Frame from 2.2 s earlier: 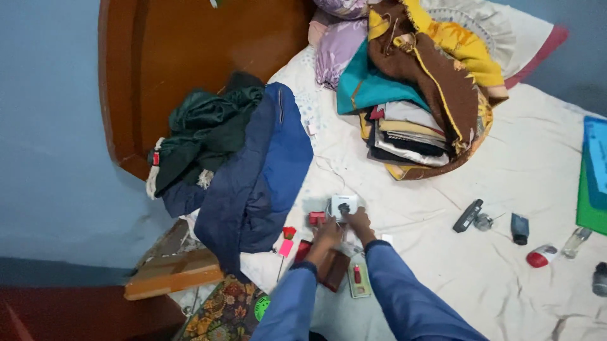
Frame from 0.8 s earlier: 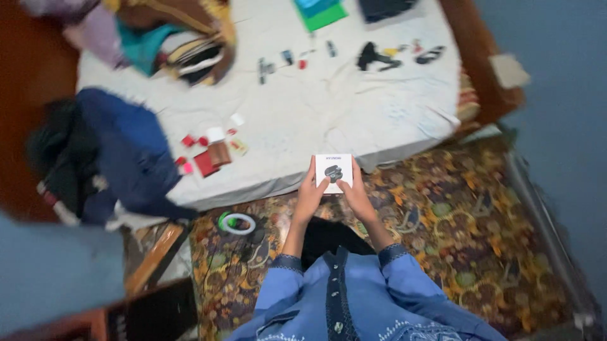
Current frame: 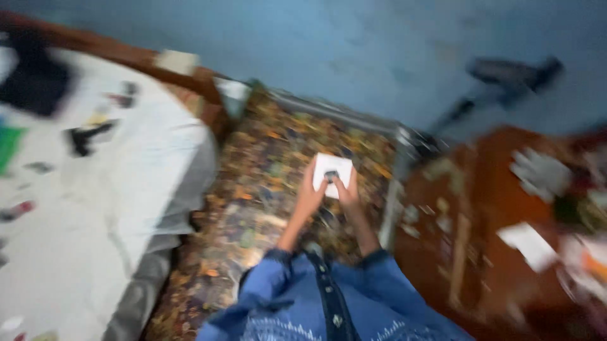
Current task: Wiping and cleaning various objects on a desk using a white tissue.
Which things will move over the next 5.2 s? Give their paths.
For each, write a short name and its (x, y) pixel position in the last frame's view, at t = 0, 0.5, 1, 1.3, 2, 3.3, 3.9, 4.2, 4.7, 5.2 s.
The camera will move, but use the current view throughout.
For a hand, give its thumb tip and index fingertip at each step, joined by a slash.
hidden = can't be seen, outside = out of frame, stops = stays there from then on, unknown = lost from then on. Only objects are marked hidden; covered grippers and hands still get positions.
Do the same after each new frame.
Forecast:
white earbuds box with black picture: (332, 175) (450, 215) (518, 194) (535, 198) (529, 204) (534, 192) (518, 205) (529, 217) (556, 214) (566, 195)
white tissue: (527, 245) (527, 245) (548, 249) (542, 253) (578, 203) (592, 182) (562, 200) (574, 226) (579, 229) (567, 222)
left hand: (327, 178)/(316, 159) (449, 200)/(446, 193) (525, 181)/(517, 186) (544, 190)/(535, 190) (535, 186)/(532, 198) (549, 180)/(549, 194) (530, 205)/(533, 205) (537, 210)/(538, 214) (552, 191)/(560, 210) (563, 172)/(570, 190)
right hand: (336, 178)/(347, 162) (459, 220)/(476, 211) (529, 230)/(558, 246) (522, 246)/(540, 250) (542, 205)/(566, 197) (559, 189)/(578, 182) (559, 210)/(557, 206) (568, 231)/(564, 227) (553, 231)/(555, 226) (558, 230)/(554, 224)

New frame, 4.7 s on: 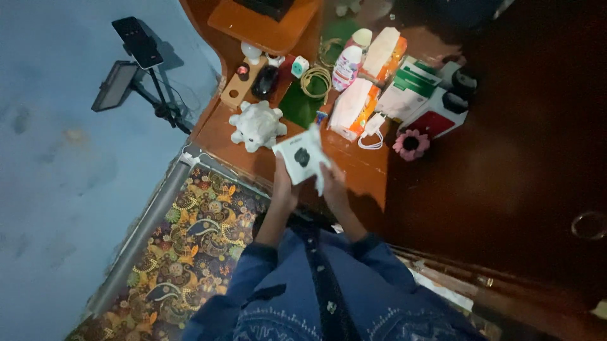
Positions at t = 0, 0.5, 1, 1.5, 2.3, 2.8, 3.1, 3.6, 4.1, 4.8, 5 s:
white earbuds box with black picture: (301, 157) (282, 147) (261, 129) (255, 150) (255, 154) (233, 136) (229, 109) outside outside outside outside
white tissue: (320, 156) (311, 163) (294, 152) (263, 147) (268, 159) (305, 165) (331, 160) stops
left hand: (276, 155)/(298, 147) (257, 145)/(278, 137) (234, 127)/(251, 120) (249, 140)/(271, 141) (261, 159)/(259, 151) (234, 141)/(216, 129) (241, 122)/(219, 106) (266, 22)/outside outside outside (261, 68)/(258, 51)
right hand: (317, 169)/(312, 160) (316, 164)/(310, 157) (292, 139)/(287, 134) (263, 160)/(266, 145) (267, 177)/(265, 156) (305, 168)/(309, 158) (277, 148)/(293, 124) (262, 8)/outside outside outside (294, 86)/(294, 80)

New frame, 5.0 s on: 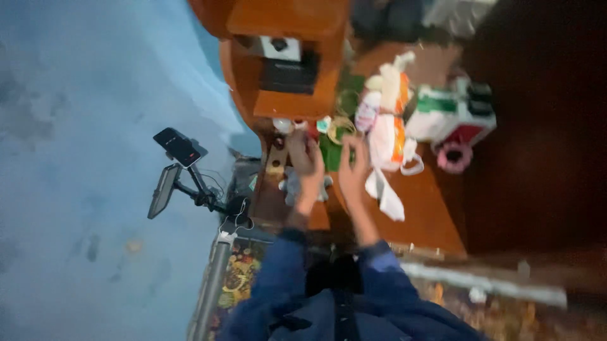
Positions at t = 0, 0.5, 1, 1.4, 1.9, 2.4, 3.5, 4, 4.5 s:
left hand: (312, 141)/(306, 128) (418, 271)/(425, 265) outside outside outside outside outside outside outside
right hand: (345, 146)/(342, 141) (455, 292)/(457, 285) outside outside outside outside outside outside outside

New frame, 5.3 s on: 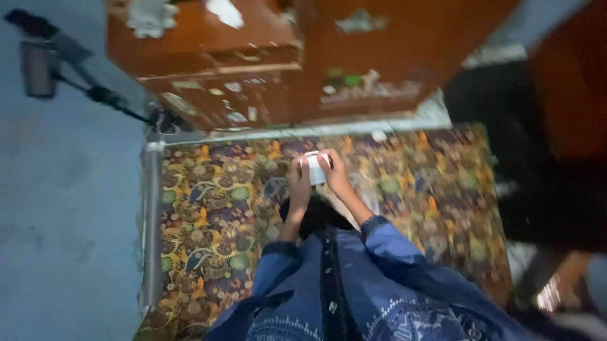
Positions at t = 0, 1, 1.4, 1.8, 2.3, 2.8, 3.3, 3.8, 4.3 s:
white tissue: (225, 11) (225, 11) (201, 21) (171, 27) (173, 30) (183, 65) (185, 30) (212, 37) (214, 38)
small white box with hang tab: (316, 168) (194, 105) (171, 77) (181, 54) (194, 64) (172, 52) (188, 52) stops
left hand: (305, 167)/(309, 163) (186, 101)/(199, 99) (162, 77)/(179, 77) (174, 54)/(186, 51) (180, 57)/(198, 53) (168, 53)/(180, 50) (187, 45)/(189, 43) (191, 49)/(189, 48) (196, 53)/(190, 55)
right hand: (319, 160)/(320, 158) (226, 80)/(229, 71) (212, 37)/(214, 14) (198, 52)/(189, 37) (193, 56)/(178, 39) (204, 72)/(193, 61) (202, 44)/(189, 35) (220, 45)/(214, 37) (225, 40)/(220, 33)

